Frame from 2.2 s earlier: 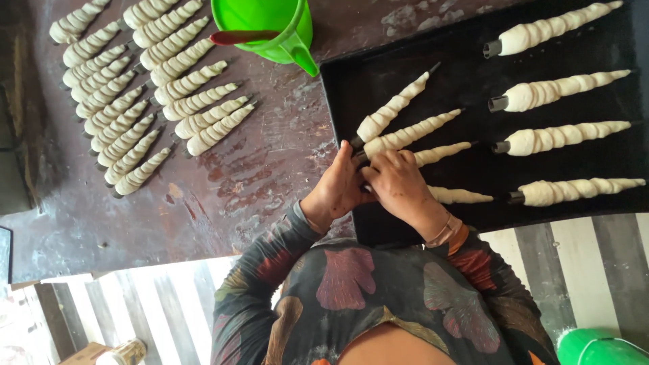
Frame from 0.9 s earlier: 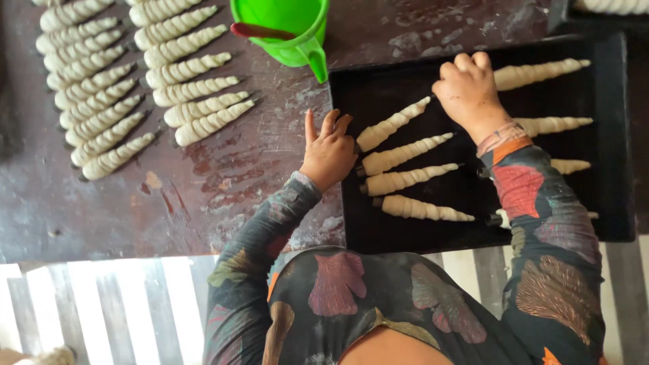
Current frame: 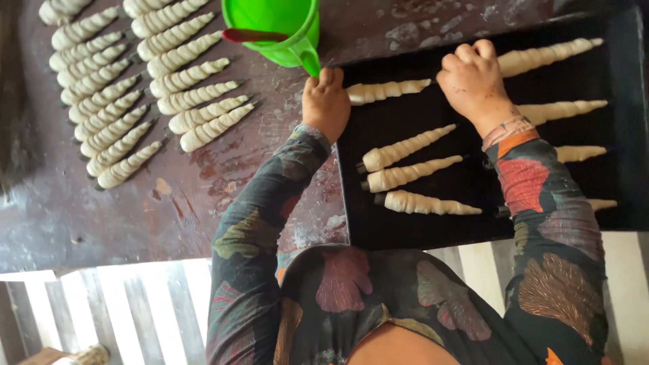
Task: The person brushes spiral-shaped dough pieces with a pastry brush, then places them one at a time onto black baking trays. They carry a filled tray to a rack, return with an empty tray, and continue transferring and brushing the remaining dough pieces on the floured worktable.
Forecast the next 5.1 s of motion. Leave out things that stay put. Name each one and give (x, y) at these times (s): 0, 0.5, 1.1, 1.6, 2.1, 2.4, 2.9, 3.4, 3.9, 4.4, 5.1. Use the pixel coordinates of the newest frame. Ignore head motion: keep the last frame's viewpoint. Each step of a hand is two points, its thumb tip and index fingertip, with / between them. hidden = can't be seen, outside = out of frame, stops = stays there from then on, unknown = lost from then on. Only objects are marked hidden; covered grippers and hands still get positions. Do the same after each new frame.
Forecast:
spiral dough cone: (385, 91) (399, 100) stops
spiral dough cone: (406, 148) (406, 148) (411, 146) (403, 136) (416, 128) stops
spiral dough cone: (411, 172) (411, 172) (411, 172) (411, 172) (415, 168) (424, 156) (424, 156) (424, 156) (424, 156) (437, 160) (440, 162)
left hand: (342, 100)/(339, 97) (356, 160)/(348, 144) (361, 176)/(354, 161) (348, 141)/(345, 139) (367, 182)/(371, 169) (387, 201)/(391, 190) (385, 205)/(386, 191) (384, 213)/(381, 207) (380, 210)/(378, 205) (390, 193)/(383, 176) (391, 178)/(387, 174)
right hand: (444, 76)/(451, 82) (470, 118)/(468, 114) (469, 126)/(474, 122) (462, 122)/(467, 123) (472, 169)/(479, 160) (495, 208)/(501, 202) (497, 201)/(501, 201) (501, 196)/(506, 201) (498, 196)/(504, 202) (500, 146)/(505, 148) (508, 146)/(511, 150)

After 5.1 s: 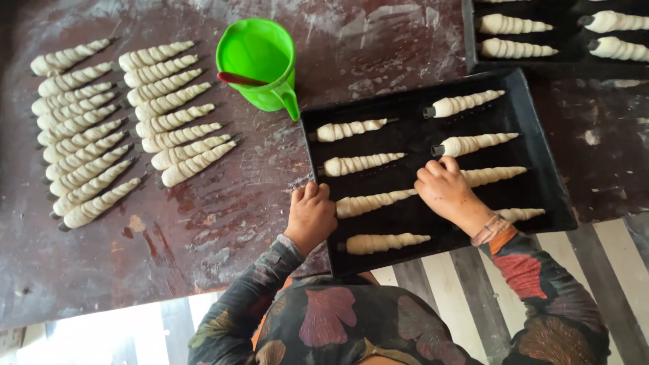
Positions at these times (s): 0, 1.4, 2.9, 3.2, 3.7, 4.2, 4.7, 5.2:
spiral dough cone: (350, 129) (350, 129) (355, 133) (406, 108) (609, 109) outside (525, 55) (472, 50)
spiral dough cone: (361, 162) (361, 162) (388, 174) (422, 150) (576, 147) (630, 118) (530, 83) (481, 76)
spiral dough cone: (373, 202) (367, 219) (367, 217) (398, 192) (512, 180) (559, 156) (495, 133) (461, 127)
spiral dough cone: (384, 242) (384, 242) (355, 254) (371, 228) (462, 205) (502, 185) (462, 177) (441, 173)
black baking tray with dough cones: (436, 172) (436, 172) (420, 190) (471, 185) (598, 240) outside (578, 138) (535, 115)
left hand: (333, 216)/(330, 213) (327, 223)/(322, 196) unknown
right hand: (422, 187)/(425, 190) (445, 287)/(455, 280) (537, 221)/(540, 212) (592, 259)/(605, 251) outside outside outside outside

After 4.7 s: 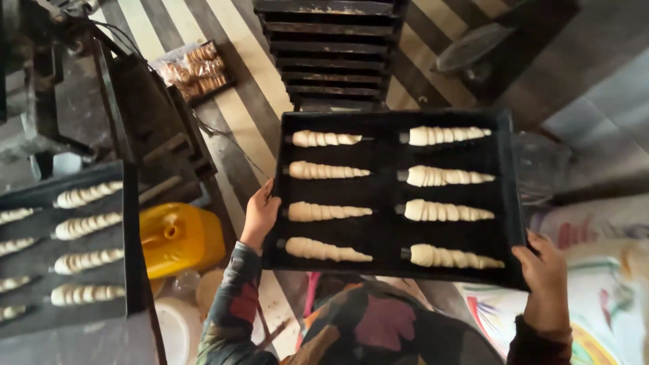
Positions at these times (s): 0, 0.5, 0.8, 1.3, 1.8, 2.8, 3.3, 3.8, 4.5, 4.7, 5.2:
spiral dough cone: (326, 139) (286, 141) (201, 199) (167, 211) hidden hidden hidden hidden hidden hidden hidden
spiral dough cone: (327, 170) (294, 171) (211, 231) (179, 240) (241, 145) hidden hidden hidden hidden hidden hidden
spiral dough cone: (327, 212) (301, 210) (220, 271) (189, 280) (246, 180) hidden hidden hidden hidden hidden hidden
spiral dough cone: (326, 250) (307, 249) (230, 312) (197, 321) (245, 214) (270, 120) hidden hidden hidden hidden hidden
black baking tray with dough cones: (393, 195) (360, 182) (283, 231) (267, 247) (312, 178) (322, 106) hidden hidden hidden hidden hidden
black baking tray with dough cones: (61, 253) (61, 253) (61, 253) (61, 253) (61, 253) (61, 253) (61, 253) outside outside outside outside
left hand: (277, 196)/(273, 177) (251, 213)/(245, 194) (172, 278)/(168, 257) (133, 288)/(137, 259) (182, 213)/(167, 196) (317, 121)/(315, 129) (285, 123)/(278, 116) outside outside outside outside
right hand: (517, 246)/(519, 230) (483, 214)/(485, 202) (404, 253)/(404, 237) (395, 289)/(399, 283) (390, 203)/(395, 188) (444, 225)/(443, 212) unknown

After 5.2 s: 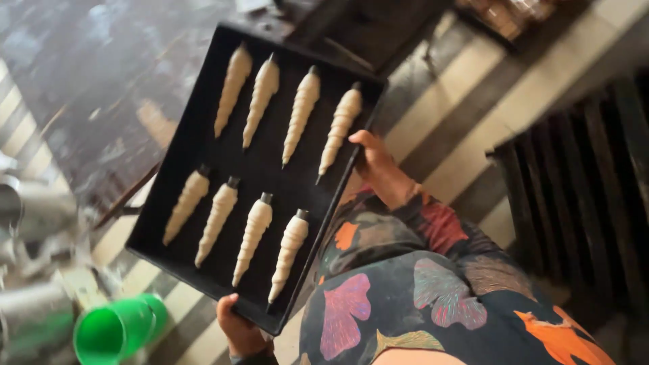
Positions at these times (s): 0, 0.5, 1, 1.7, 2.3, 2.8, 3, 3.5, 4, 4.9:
black baking tray with dough cones: (259, 174) (463, 204) outside outside outside outside outside outside stops
left hand: (234, 301)/(245, 277) (301, 186)/(320, 173) (464, 257)/(488, 254) outside outside outside outside outside outside outside
right hand: (353, 137)/(345, 124) (505, 283)/(515, 262) outside outside outside outside outside outside outside outside

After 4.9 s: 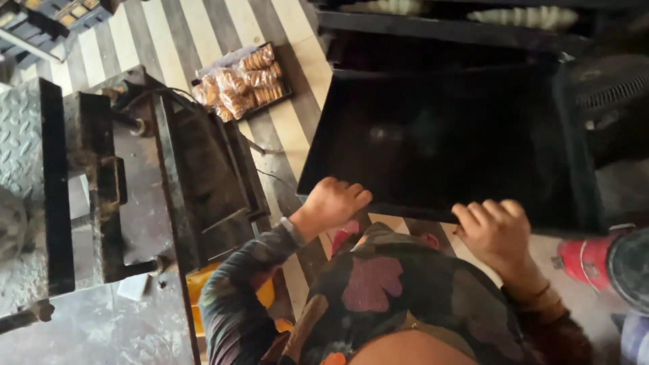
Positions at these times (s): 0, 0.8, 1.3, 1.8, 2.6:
empty black baking tray: (446, 147) (454, 168) (339, 312) (276, 359) (255, 316)
left hand: (356, 208)/(361, 200) (377, 225)/(386, 197) outside outside (324, 360)/outside
right hand: (458, 219)/(457, 212) (502, 212)/(514, 175) (448, 276)/(427, 232) (359, 239)/(331, 228) (299, 262)/(298, 262)

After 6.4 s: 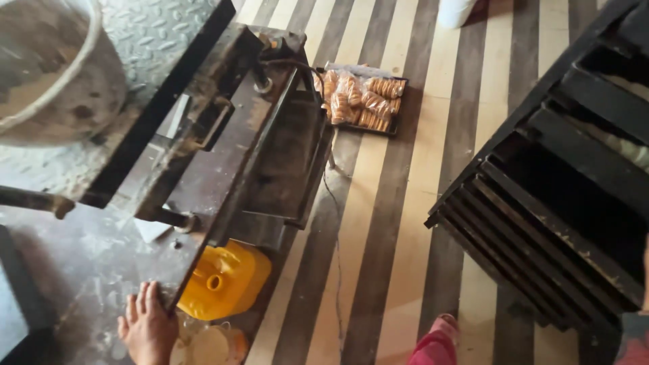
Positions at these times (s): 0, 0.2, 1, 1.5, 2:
empty black baking tray: (573, 203) (573, 203) (594, 209) (470, 298) (363, 281)
left hand: (170, 308)/(150, 282) (178, 304)/(159, 281) (185, 270)/(174, 257) (243, 309)/(230, 295) outside
right hand: (638, 229)/(634, 223) (617, 225)/(614, 228) (591, 280)/(605, 287) (493, 343)/(516, 337) (376, 291)/(377, 276)

